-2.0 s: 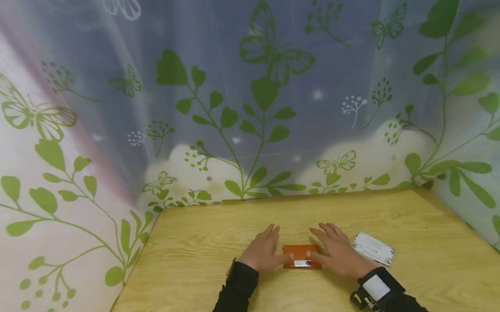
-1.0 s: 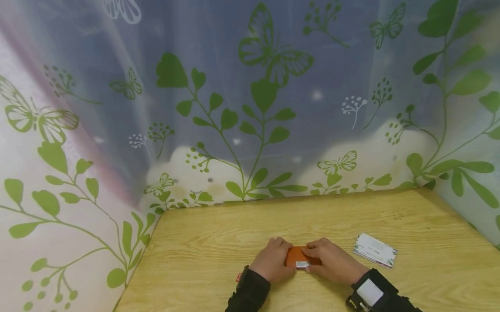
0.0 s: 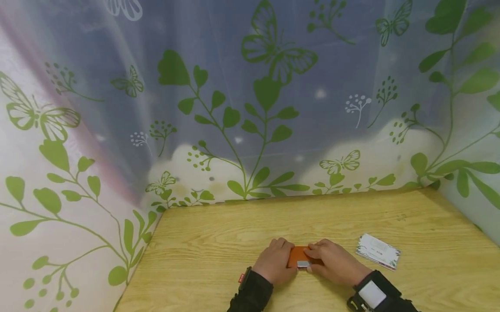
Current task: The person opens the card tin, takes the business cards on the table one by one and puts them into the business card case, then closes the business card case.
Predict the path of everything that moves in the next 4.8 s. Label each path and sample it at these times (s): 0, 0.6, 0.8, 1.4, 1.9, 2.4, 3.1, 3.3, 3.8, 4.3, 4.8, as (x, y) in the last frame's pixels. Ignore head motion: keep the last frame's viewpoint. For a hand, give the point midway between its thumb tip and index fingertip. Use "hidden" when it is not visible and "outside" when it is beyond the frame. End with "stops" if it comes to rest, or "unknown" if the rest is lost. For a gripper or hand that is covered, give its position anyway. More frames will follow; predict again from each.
left hand: (292, 252) (293, 253) (293, 253) (293, 253) (293, 248) (293, 248) (294, 247) (294, 246) (294, 245) (294, 241) (294, 240)
right hand: (303, 254) (302, 253) (302, 251) (300, 248) (300, 242) (301, 239) (300, 234) (301, 231) (310, 239) (307, 241) (307, 242)

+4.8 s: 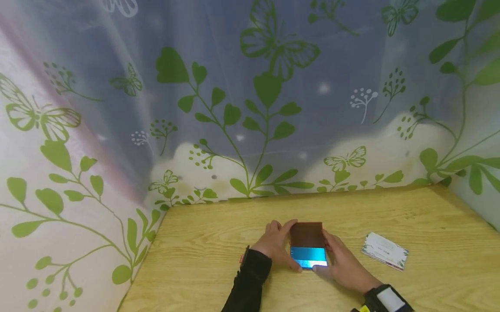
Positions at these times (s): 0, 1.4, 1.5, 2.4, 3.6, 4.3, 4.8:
white business card: (386, 250) (373, 239) (374, 237) (353, 228) (317, 238) (315, 239) (312, 241)
right hand: (311, 241) (367, 229) (366, 228) (350, 218) (322, 232) stops

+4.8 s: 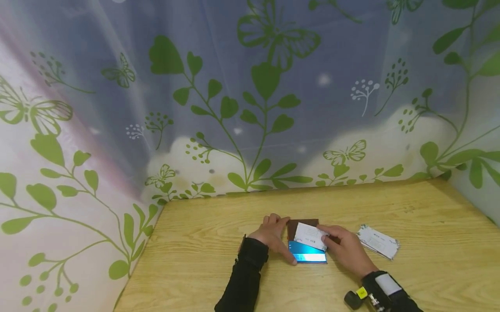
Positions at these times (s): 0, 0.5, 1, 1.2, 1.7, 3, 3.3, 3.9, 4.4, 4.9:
white business card: (311, 237) (311, 243) (308, 243) (309, 239) (310, 236) (306, 242) (306, 245) stops
right hand: (317, 227) (313, 233) (311, 233) (312, 231) (314, 229) (311, 232) (310, 235) stops

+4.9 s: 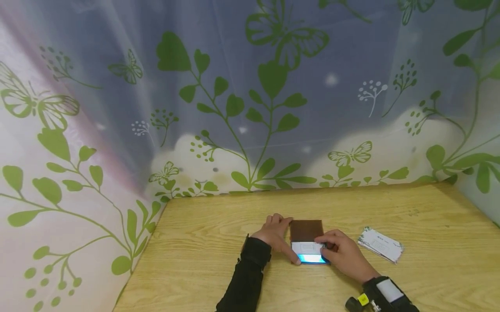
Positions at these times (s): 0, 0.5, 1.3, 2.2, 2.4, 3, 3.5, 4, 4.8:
white business card: (381, 244) (381, 244) (381, 244) (352, 230) (352, 230) (345, 227) (342, 225) (332, 223) (317, 229)
right hand: (314, 240) (314, 239) (351, 225) (347, 227) (349, 224) (347, 218) (343, 218) (336, 221) (323, 225)

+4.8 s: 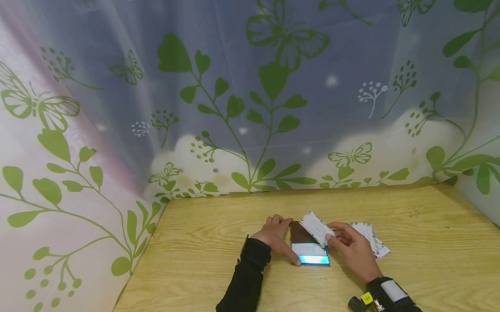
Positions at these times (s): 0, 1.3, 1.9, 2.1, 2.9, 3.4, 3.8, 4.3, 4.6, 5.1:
white business card: (317, 230) (312, 239) (311, 242) stops
right hand: (324, 226) (319, 233) (317, 236) (317, 237) (317, 232) (315, 235) stops

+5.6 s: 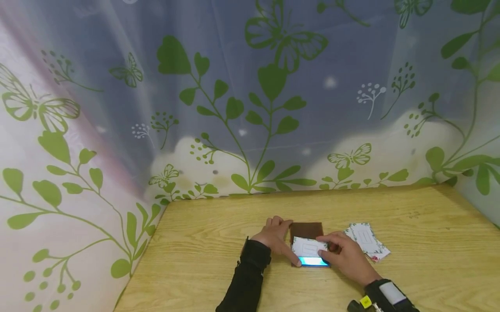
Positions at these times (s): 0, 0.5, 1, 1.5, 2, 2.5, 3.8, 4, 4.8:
stack of floral business cards: (368, 241) (368, 241) (368, 241) (368, 241) (368, 241) (368, 241) (368, 241) (354, 232) (351, 232)
right hand: (314, 241) (313, 241) (314, 240) (314, 241) (312, 242) (313, 242) (329, 231) (344, 223) (348, 222)

